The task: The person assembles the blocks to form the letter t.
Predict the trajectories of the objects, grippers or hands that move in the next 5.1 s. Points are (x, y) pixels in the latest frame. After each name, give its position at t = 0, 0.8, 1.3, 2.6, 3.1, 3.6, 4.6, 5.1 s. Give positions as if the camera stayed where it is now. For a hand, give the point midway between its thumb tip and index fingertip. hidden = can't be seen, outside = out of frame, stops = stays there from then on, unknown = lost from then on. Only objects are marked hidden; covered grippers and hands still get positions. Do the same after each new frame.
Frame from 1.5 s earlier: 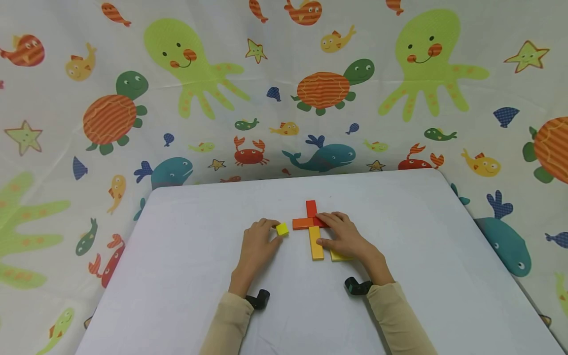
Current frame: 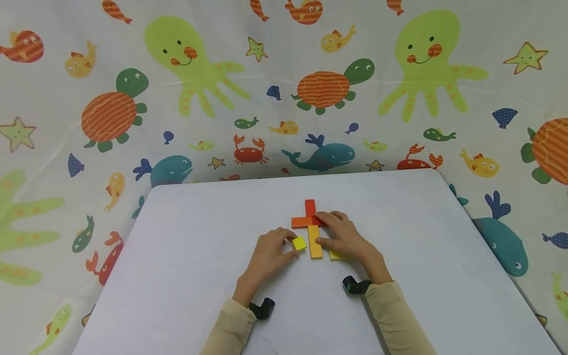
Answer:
small yellow cube: (299, 244) (318, 267) (323, 266) stops
left hand: (293, 247) (311, 270) (317, 271) (318, 271) (318, 272) (319, 272) (304, 247) (300, 223)

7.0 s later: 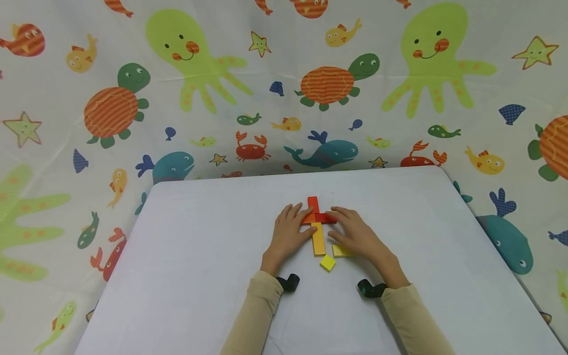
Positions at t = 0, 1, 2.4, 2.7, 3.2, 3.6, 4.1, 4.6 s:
pale yellow rectangular block: (343, 251) (344, 250) (349, 264) stops
right hand: (322, 225) (333, 254) (340, 269) (340, 270) (339, 270) (338, 269) (338, 270) (348, 263)

